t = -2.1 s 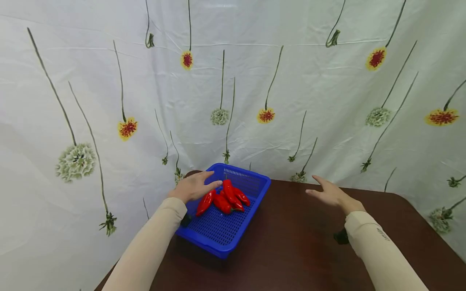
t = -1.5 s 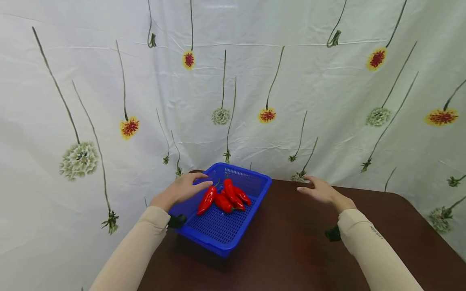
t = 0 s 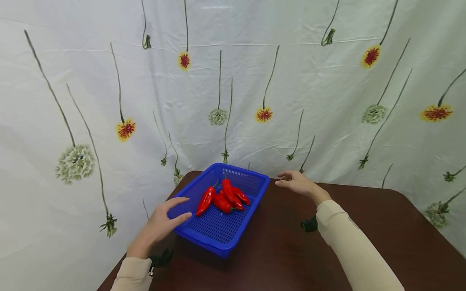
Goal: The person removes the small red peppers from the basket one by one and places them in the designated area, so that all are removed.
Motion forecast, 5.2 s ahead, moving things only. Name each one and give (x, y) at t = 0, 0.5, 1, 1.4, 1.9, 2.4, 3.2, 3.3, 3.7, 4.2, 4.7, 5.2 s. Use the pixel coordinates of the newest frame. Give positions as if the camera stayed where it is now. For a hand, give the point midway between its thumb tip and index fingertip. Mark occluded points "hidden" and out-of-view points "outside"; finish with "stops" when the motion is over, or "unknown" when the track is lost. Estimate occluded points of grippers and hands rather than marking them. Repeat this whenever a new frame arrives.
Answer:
left hand: (181, 205) (176, 214) (176, 218) (174, 223) stops
right hand: (267, 179) (257, 178) (254, 177) (248, 175) (240, 176) (231, 180) (223, 182) (221, 182) (221, 183) (221, 187) (221, 193) (222, 195)

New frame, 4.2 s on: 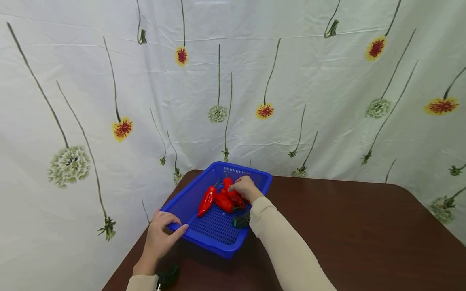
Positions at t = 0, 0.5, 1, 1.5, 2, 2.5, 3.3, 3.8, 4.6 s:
small red pepper: (230, 189) (230, 188) (230, 188) (230, 188) (231, 188) (231, 182) (232, 169) (235, 168) (257, 172)
right hand: (222, 186) (223, 192) (224, 194) (223, 194) (224, 194) (223, 186) (225, 174) (230, 173) (251, 178)

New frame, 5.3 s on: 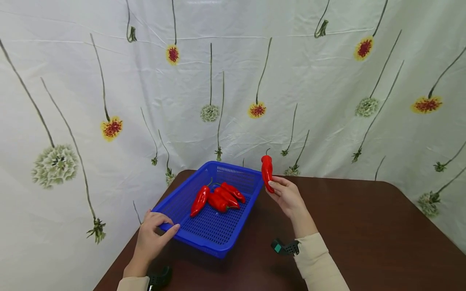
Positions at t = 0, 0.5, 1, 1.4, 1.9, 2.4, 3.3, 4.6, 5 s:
small red pepper: (267, 173) (279, 178) (285, 185) (288, 192) (286, 199) stops
right hand: (260, 179) (272, 184) (278, 192) (281, 198) (280, 205) (280, 209) (280, 210) (277, 205) (266, 194)

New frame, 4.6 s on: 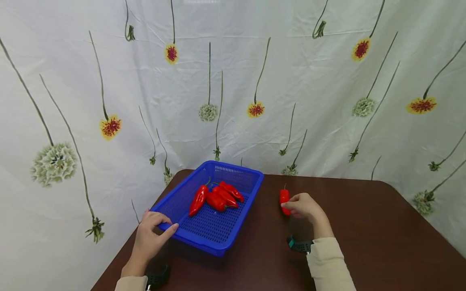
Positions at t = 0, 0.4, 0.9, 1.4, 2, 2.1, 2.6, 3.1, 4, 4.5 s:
right hand: (275, 204) (264, 193) (249, 180) (239, 173) (223, 173) (222, 174) (222, 181) (224, 184) (225, 189) (226, 189)

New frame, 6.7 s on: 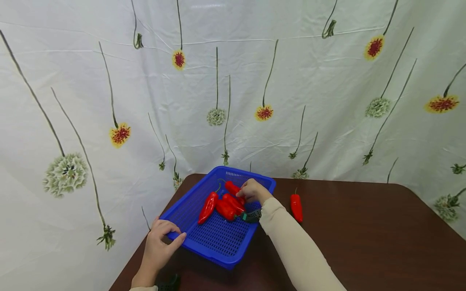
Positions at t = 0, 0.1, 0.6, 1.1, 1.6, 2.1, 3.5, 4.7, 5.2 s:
small red pepper: (235, 192) (234, 190) (234, 186) (234, 181) (234, 179) (236, 179) (250, 183) (267, 183) (274, 183)
right hand: (228, 193) (228, 192) (228, 187) (228, 183) (228, 181) (231, 181) (245, 186) (260, 186) (267, 186)

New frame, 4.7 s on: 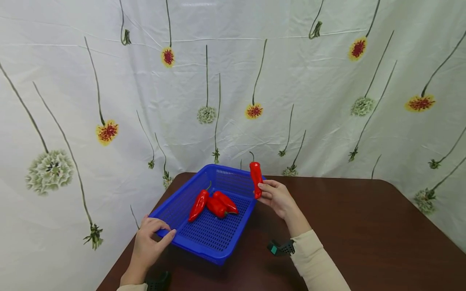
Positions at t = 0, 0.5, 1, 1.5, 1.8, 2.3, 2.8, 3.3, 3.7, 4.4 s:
small red pepper: (256, 179) (263, 180) (273, 179) (280, 181) (284, 183) (291, 184) (293, 186) (294, 189) (296, 192) (296, 198)
right hand: (250, 183) (257, 183) (265, 182) (272, 184) (275, 185) (282, 188) (284, 190) (286, 192) (287, 195) (288, 201)

